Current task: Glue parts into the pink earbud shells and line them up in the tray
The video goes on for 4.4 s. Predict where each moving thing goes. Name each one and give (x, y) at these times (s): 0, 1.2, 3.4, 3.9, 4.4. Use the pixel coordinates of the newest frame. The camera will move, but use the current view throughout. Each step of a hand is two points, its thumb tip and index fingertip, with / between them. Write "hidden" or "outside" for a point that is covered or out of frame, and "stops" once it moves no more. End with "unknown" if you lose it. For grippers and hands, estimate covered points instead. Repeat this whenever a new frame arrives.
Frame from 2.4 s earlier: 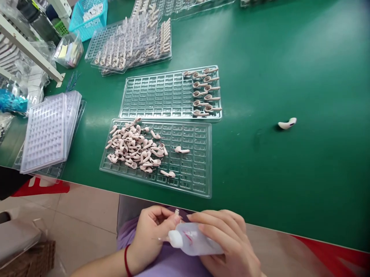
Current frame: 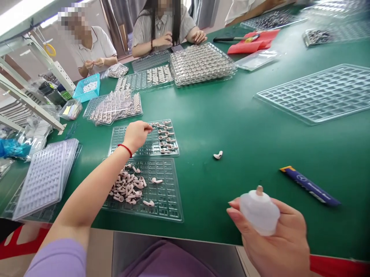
translucent glue bottle with needle tip: (260, 212) (249, 213) hidden (188, 276) (185, 272)
pink earbud shell: (152, 127) (158, 131) stops
pink earbud shell: (157, 181) (163, 188) (153, 227) (162, 248) (163, 243)
left hand: (149, 130)/(154, 131) (164, 192)/(163, 193) (150, 234)/(155, 226) (168, 250)/(173, 261) (169, 244)/(174, 257)
right hand: (227, 208)/(245, 204) (219, 208)/(238, 202) unknown

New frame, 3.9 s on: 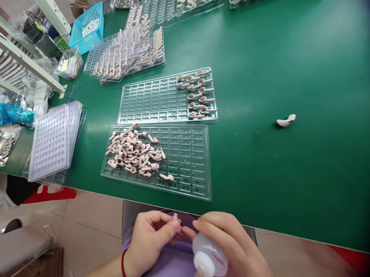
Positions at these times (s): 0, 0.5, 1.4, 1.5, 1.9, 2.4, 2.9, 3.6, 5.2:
translucent glue bottle with needle tip: (209, 255) (203, 247) (264, 240) (284, 231) (292, 210) (299, 209) (302, 209) (288, 206) (237, 243)
pink earbud shell: (175, 219) (177, 216) (175, 219) (178, 216) (179, 141) (179, 87) (178, 88) hidden (184, 91)
pink earbud shell: (153, 139) (153, 139) (153, 139) (153, 139) (153, 139) (153, 139) (153, 139) (171, 157) (173, 202)
left hand: (182, 222)/(185, 230) (184, 217)/(187, 228) (174, 222)/(178, 217) (176, 220)/(180, 214) (174, 142)/(181, 145) (174, 93)/(178, 93) (172, 93)/(176, 94) (172, 163)/(174, 163) (164, 205)/(170, 200)
right hand: (200, 230)/(194, 225) (200, 226)/(191, 224) (218, 220)/(234, 212) (231, 212)/(253, 202) (240, 199)/(258, 187) (250, 197)/(264, 188) (250, 196)/(266, 188) (241, 195)/(255, 188) (228, 239)/(226, 218)

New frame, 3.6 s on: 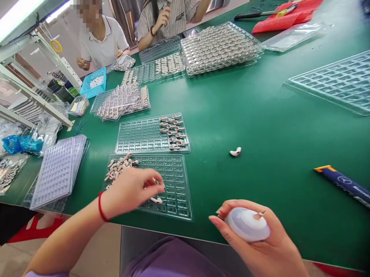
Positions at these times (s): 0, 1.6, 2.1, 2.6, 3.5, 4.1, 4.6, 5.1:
translucent glue bottle with needle tip: (248, 224) (219, 262) (219, 263) (219, 264) (219, 262) (190, 268) (188, 266) (225, 242)
pink earbud shell: (158, 183) (164, 224) (164, 224) (164, 223) (167, 242) (171, 239) (172, 238) (175, 224)
left hand: (162, 188)/(163, 188) (159, 230)/(163, 223) (160, 229)/(164, 224) (160, 229)/(164, 223) (168, 246)/(172, 243) (177, 240)/(183, 254) (178, 240)/(182, 252) (182, 231)/(179, 226)
right hand: (215, 215)/(226, 209) (216, 263)/(205, 236) unknown

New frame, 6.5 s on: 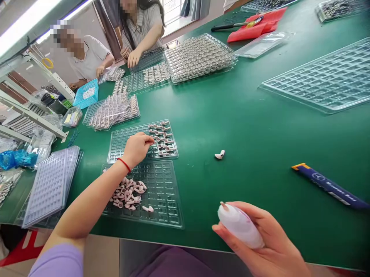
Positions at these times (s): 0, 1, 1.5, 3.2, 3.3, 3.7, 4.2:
translucent glue bottle with needle tip: (240, 225) (242, 226) (238, 227) hidden hidden (207, 266) outside
pink earbud shell: (142, 185) (142, 194) (148, 204) (159, 257) (160, 259) (164, 269) outside
left hand: (151, 143)/(155, 144) (145, 193)/(141, 190) (154, 204)/(157, 203) (163, 271)/(167, 260) (165, 272)/(168, 264) outside/(171, 269) outside
right hand: (219, 221)/(224, 210) (218, 225)/(228, 210) (213, 229)/(223, 213) unknown

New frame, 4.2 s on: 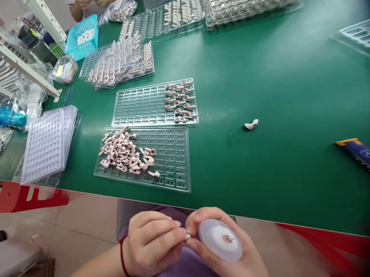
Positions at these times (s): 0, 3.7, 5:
translucent glue bottle with needle tip: (220, 240) hidden (182, 231)
pink earbud shell: (186, 236) (162, 212) (166, 212)
left hand: (180, 243)/(185, 234) (157, 216)/(163, 209) (171, 212)/(171, 219)

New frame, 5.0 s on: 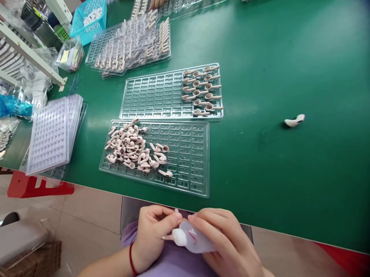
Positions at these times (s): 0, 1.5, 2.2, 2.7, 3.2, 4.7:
translucent glue bottle with needle tip: (195, 238) (286, 211) (288, 210) (284, 208) (283, 205) (225, 238)
pink earbud shell: (176, 214) (186, 163) (183, 103) (187, 106) stops
pink earbud shell: (163, 148) hidden hidden hidden (158, 143) (164, 201)
left hand: (183, 215)/(181, 221) (185, 165)/(189, 166) (178, 107)/(183, 104) (167, 149)/(158, 148) (159, 143)/(157, 143) (156, 204)/(165, 198)
right hand: (204, 226)/(189, 222) (245, 202)/(271, 196) (248, 200)/(274, 192) (246, 199)/(269, 191) (247, 196)/(265, 187) (213, 240)/(216, 218)

